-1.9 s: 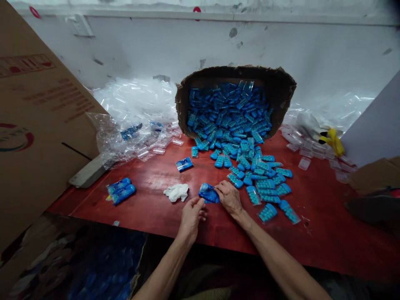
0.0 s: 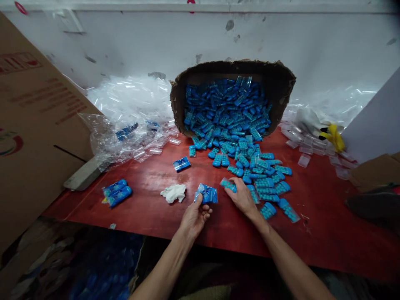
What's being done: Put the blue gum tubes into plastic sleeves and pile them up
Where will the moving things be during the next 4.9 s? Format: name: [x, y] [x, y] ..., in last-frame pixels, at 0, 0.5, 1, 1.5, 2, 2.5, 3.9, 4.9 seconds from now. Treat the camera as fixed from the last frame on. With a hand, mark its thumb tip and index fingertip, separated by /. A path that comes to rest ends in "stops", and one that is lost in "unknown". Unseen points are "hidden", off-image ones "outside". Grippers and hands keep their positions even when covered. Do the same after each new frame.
blue printed plastic sleeve: [208, 197] [212, 200] [208, 197] [208, 197] [207, 197] [207, 198] [208, 199] [215, 212]
blue gum tube: [229, 185] [236, 187] [228, 186] [225, 199] [225, 201] [225, 202] [224, 208] [220, 216]
left hand: [202, 194]/[204, 202] [211, 199]/[210, 203] [203, 197]/[204, 205] [202, 197]/[204, 205] [203, 198]/[204, 201] [203, 197]/[205, 202] [208, 200]/[207, 199] [218, 214]/[223, 207]
right hand: [228, 188]/[227, 182] [216, 190]/[216, 184] [231, 192]/[229, 184] [226, 206]/[222, 195] [226, 208]/[222, 197] [228, 208]/[223, 196] [225, 215]/[223, 204] [220, 232]/[212, 199]

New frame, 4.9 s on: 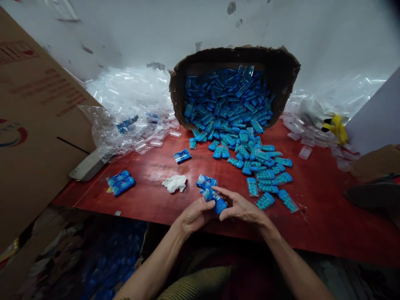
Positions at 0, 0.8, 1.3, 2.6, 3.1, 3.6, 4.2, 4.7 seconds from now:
blue printed plastic sleeve: [214, 199] [153, 182] [141, 175] stops
blue gum tube: [218, 203] [153, 182] [141, 175] stops
blue printed plastic sleeve: hidden [206, 183] [205, 183] [210, 186] [211, 188] [210, 190] [216, 192] [216, 192]
blue gum tube: [252, 187] [252, 187] [252, 187] [252, 187] [245, 184] [239, 183] [236, 177] [236, 177]
left hand: [217, 202]/[222, 195] [147, 184]/[163, 178] [200, 193]/[201, 191] [212, 184]/[211, 189] [209, 187]/[210, 193] [208, 190]/[209, 196] [214, 193]/[213, 197] [214, 192]/[214, 197]
right hand: [219, 218]/[211, 188] [215, 187]/[212, 182] [210, 184]/[211, 184] [215, 183]/[216, 190] [236, 180]/[239, 180] [236, 179]/[236, 173] [219, 183]/[218, 178] [219, 185]/[218, 179]

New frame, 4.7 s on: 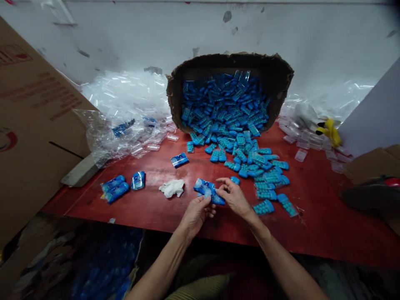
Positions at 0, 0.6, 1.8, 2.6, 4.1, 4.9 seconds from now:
blue printed plastic sleeve: [214, 197] [210, 198] [209, 199] [206, 195] [210, 204] [207, 206]
blue gum tube: [234, 181] [231, 188] [228, 199] [224, 201] [214, 208] [211, 210]
left hand: [212, 197]/[212, 201] [204, 195]/[205, 203] [203, 196]/[204, 204] [198, 195]/[201, 204] [209, 201]/[213, 199] [210, 209]/[216, 203]
right hand: [217, 189]/[216, 183] [233, 188]/[230, 180] [232, 194]/[232, 200] [228, 199]/[229, 203] [217, 213]/[216, 191] [216, 216]/[211, 194]

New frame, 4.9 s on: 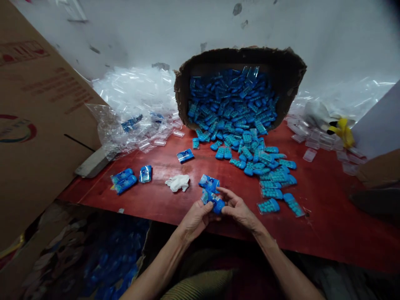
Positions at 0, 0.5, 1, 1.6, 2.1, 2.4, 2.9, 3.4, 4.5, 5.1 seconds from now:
blue printed plastic sleeve: [212, 201] [147, 168] stops
blue gum tube: [217, 205] [147, 170] [147, 170] hidden hidden hidden hidden hidden hidden hidden
blue printed plastic sleeve: hidden [208, 184] [207, 184] [211, 188] [215, 191] [219, 193] [212, 192] [211, 189] [211, 194] [211, 194]
blue gum tube: [269, 206] [269, 206] [269, 206] [269, 206] [269, 206] [269, 206] [262, 207] [258, 202] [229, 197] [228, 198]
left hand: [215, 204]/[221, 199] [151, 177]/[165, 173] [201, 191]/[202, 191] [215, 190]/[213, 193] [223, 188]/[221, 193] [221, 190]/[222, 195] [207, 190]/[208, 198] stops
right hand: [221, 211]/[217, 190] [215, 186]/[214, 183] [214, 182]/[214, 184] [216, 187]/[216, 192] [224, 189]/[225, 197] [226, 188]/[229, 199] [258, 205]/[255, 195] [251, 205]/[250, 196] [229, 206]/[225, 192] [229, 206]/[224, 192]

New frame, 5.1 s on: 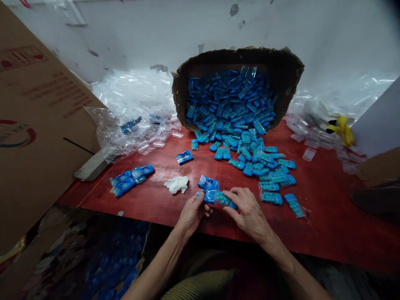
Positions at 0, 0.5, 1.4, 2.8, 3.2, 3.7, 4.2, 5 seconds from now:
blue printed plastic sleeve: [209, 196] [208, 197] [210, 198] [214, 201] [211, 201] [211, 202] [211, 201] [204, 203]
blue gum tube: [226, 200] [222, 203] [217, 207] [218, 206] [217, 205] [217, 207] [217, 207] [209, 207]
left hand: [204, 193]/[207, 199] [206, 193]/[206, 198] [210, 196]/[216, 195] [217, 205]/[223, 199] [216, 201]/[224, 193] [220, 208]/[225, 198] [220, 210]/[226, 204] [211, 210]/[215, 202]
right hand: [228, 208]/[223, 193] [224, 210]/[220, 197] [224, 211]/[220, 193] [223, 213]/[221, 181] [221, 212]/[222, 183] [224, 215]/[219, 184] [221, 219]/[219, 187] [210, 219]/[208, 196]

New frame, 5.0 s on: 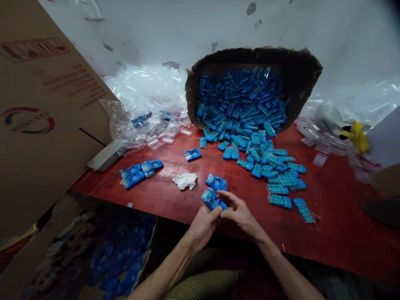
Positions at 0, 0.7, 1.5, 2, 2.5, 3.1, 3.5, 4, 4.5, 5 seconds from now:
blue printed plastic sleeve: [212, 200] [191, 191] [155, 174] stops
blue gum tube: [217, 204] [196, 194] [157, 173] stops
blue printed plastic sleeve: hidden [216, 182] [216, 185] [214, 186] [221, 186] [221, 190] [221, 196] [221, 192] [220, 189] [221, 195]
blue gum tube: [280, 201] [280, 201] [280, 201] [280, 201] [280, 201] [266, 194] [253, 195] [258, 197] stops
left hand: [222, 207]/[225, 199] [194, 190]/[201, 190] [212, 187]/[213, 189] [219, 185]/[217, 187] [225, 183]/[222, 186] [222, 189]/[220, 193] [222, 193]/[219, 198] [221, 192]/[219, 195] [222, 194]/[220, 197] [221, 188]/[221, 197]
right hand: [220, 216]/[218, 193] [220, 203]/[218, 194] [221, 182]/[222, 185] [220, 184]/[218, 185] [226, 182]/[225, 190] [263, 199]/[262, 192] [245, 195]/[245, 183] [225, 186]/[226, 176] [221, 187]/[219, 179] [222, 184]/[220, 181]

